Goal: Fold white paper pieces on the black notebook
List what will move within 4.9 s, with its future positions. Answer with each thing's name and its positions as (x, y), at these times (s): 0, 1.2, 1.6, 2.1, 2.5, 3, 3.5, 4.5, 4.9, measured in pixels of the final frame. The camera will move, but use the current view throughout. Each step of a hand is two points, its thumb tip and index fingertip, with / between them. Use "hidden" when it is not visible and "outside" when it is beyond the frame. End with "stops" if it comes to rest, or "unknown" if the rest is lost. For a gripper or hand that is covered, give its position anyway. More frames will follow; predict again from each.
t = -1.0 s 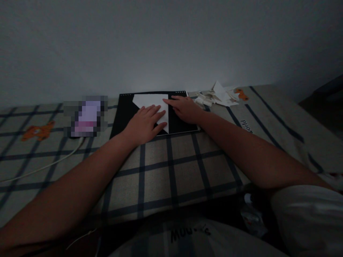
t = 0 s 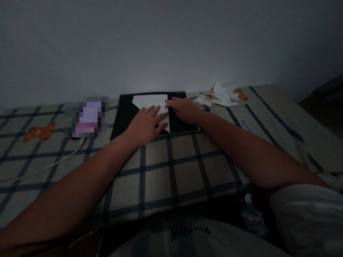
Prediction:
left hand: (166, 124)/(167, 114) (166, 123)/(166, 113) (166, 123)/(166, 113) (166, 124)/(166, 113) (166, 124)/(166, 114) (166, 124)/(166, 113) (167, 124)/(166, 113) (170, 125)/(166, 112) (173, 131)/(167, 113)
right hand: (174, 109)/(164, 107) (175, 108)/(164, 100) (174, 108)/(166, 105) (175, 109)/(164, 105) (175, 110)/(163, 108) (175, 109)/(163, 108) (174, 108)/(161, 104) (174, 109)/(163, 106) (174, 110)/(163, 106)

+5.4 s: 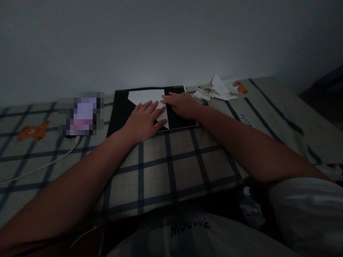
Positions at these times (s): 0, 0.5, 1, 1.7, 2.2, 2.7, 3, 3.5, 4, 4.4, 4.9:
left hand: (166, 121)/(165, 109) (169, 125)/(165, 109) (169, 124)/(164, 108) (169, 125)/(165, 108) (170, 125)/(163, 107) (171, 126)/(161, 106) (164, 119)/(161, 108) (166, 120)/(161, 108) (166, 120)/(161, 104) (160, 118)/(150, 103) (149, 112)/(138, 100)
right hand: (172, 105)/(159, 102) (172, 105)/(160, 102) (173, 104)/(166, 101) (168, 108)/(160, 106) (168, 112)/(161, 109) (167, 120)/(161, 109) (166, 113)/(161, 110) (166, 115)/(161, 110) stops

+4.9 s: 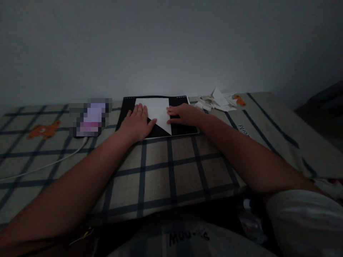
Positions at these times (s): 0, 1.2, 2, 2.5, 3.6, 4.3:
left hand: (154, 118)/(144, 106) (166, 126)/(149, 109) (143, 113)/(141, 107) (151, 117)/(144, 121) (157, 118)/(144, 117) (143, 112)/(138, 113)

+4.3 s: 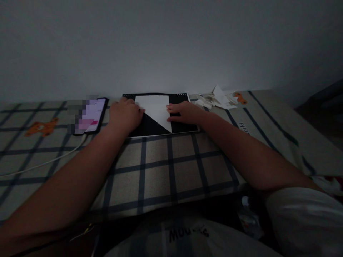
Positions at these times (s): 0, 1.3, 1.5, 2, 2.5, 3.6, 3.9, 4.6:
left hand: (142, 109)/(137, 110) (164, 124)/(151, 116) (167, 127)/(152, 116) (170, 129)/(154, 113) (174, 132)/(158, 116) (160, 122)/(154, 118) (158, 121)/(154, 119) (168, 128)/(156, 116)

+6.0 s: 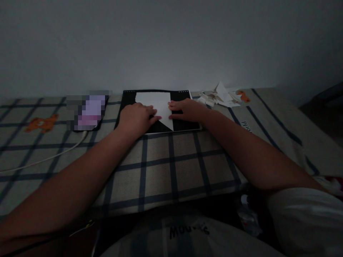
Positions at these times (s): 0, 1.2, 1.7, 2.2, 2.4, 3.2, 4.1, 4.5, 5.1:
left hand: (158, 116)/(153, 114) (156, 114)/(152, 113) (160, 120)/(156, 115) (151, 113)/(152, 115) (148, 113)/(151, 116) (150, 111)/(142, 111) (141, 104)/(142, 105) (146, 106)/(137, 95) (160, 119)/(142, 95)

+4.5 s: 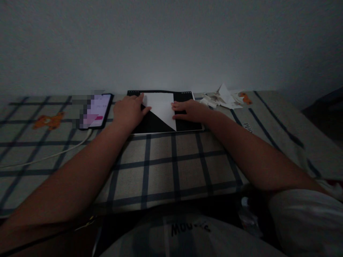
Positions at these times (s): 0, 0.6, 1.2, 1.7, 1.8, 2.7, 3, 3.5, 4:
folded white paper sheet: (161, 106) (161, 106) (162, 107) (161, 107) (161, 107) (167, 114) (170, 115) (175, 119) (167, 105)
left hand: (149, 106)/(141, 95) (163, 119)/(145, 96) (147, 106)/(145, 99) (147, 106)/(144, 106) (149, 107)/(145, 106) (163, 123)/(166, 117) (167, 134)/(167, 123) (166, 133)/(167, 133) (151, 104)/(154, 108)
right hand: (172, 118)/(167, 111) (172, 118)/(167, 111) (172, 118)/(167, 111) (172, 118)/(167, 111) (173, 118)/(168, 111) (176, 115)/(169, 112) (175, 117)/(176, 119) (182, 98)/(180, 106) (185, 83)/(179, 94)

